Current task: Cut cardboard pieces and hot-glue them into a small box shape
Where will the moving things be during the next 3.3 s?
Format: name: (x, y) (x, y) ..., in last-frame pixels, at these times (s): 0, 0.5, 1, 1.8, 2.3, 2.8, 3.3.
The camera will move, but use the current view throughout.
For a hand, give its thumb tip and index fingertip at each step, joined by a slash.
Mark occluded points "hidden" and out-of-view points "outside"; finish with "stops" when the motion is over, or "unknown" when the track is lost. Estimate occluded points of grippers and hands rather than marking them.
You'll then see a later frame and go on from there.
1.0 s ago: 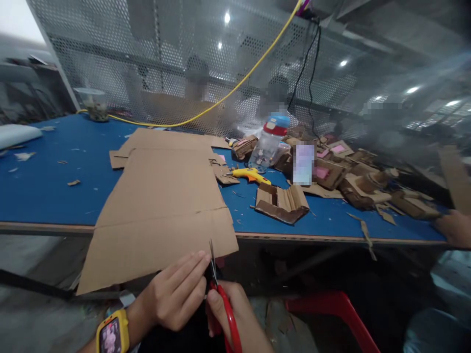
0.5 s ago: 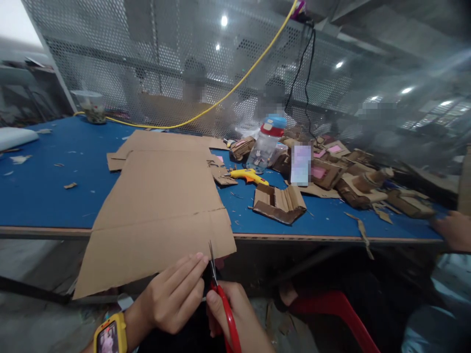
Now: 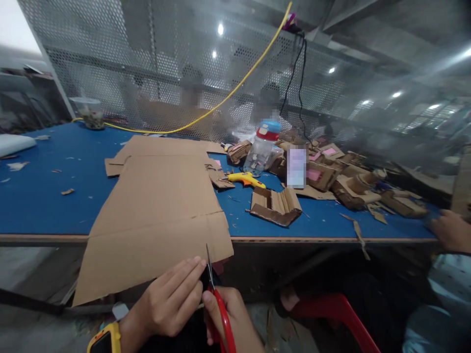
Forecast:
large flat cardboard sheet: (159, 218) (159, 220) (158, 228) (157, 228) (154, 232) (153, 235) (151, 236)
red-handled scissors: (216, 299) (216, 299) (220, 307) stops
left hand: (194, 300)/(200, 286) (188, 278)/(199, 259) (190, 299)/(201, 274) (191, 300)/(201, 276) (192, 310)/(201, 283) (191, 318)/(202, 291) (190, 325)/(203, 295)

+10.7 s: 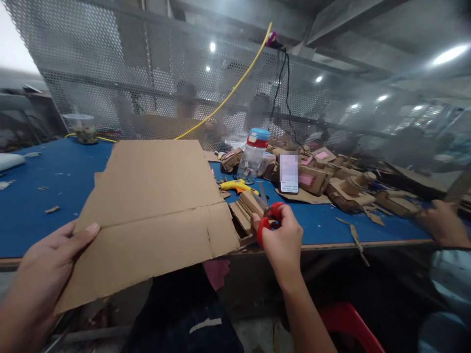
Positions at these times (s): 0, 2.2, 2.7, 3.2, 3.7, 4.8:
large flat cardboard sheet: (155, 211) hidden (158, 232) (159, 231) (156, 235) (165, 232)
red-handled scissors: (267, 214) (302, 298) (204, 326) (198, 317) (193, 322) (174, 336)
right hand: (258, 214)/(268, 213) (272, 302)/(276, 285) (199, 305)/(187, 339) (183, 316)/(180, 342) (179, 326)/(177, 349) (147, 343)/outside

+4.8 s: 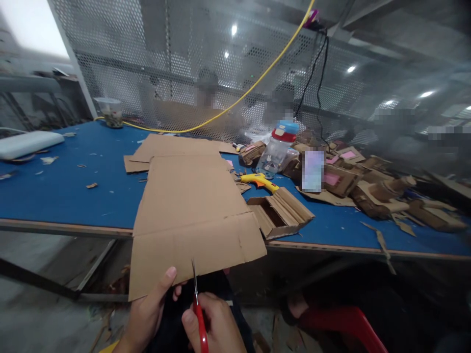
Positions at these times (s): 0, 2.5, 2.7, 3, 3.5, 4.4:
large flat cardboard sheet: (191, 216) (197, 222) (198, 225) (198, 223) (199, 224) (199, 218)
red-handled scissors: (197, 309) hidden (215, 306) stops
left hand: (180, 269)/(176, 275) (178, 259)/(176, 262) (178, 262)/(177, 262) (177, 261)/(177, 257) (176, 262)/(178, 258) (181, 270)/(181, 269)

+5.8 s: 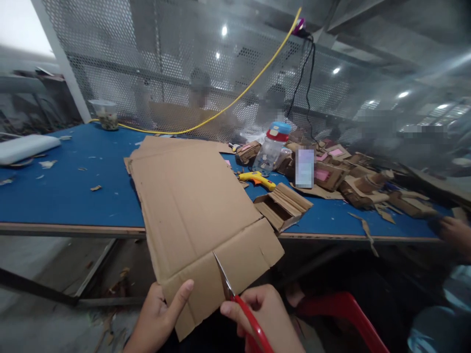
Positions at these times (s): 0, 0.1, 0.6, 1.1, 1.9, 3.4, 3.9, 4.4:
red-handled scissors: (237, 299) (238, 297) (235, 296) (236, 299) (236, 302) (233, 306) stops
right hand: (213, 302)/(237, 323) (214, 299)/(238, 318) (212, 297)/(233, 315) (232, 316)/(232, 307) (238, 317)/(234, 317) (233, 316)/(230, 320) unknown

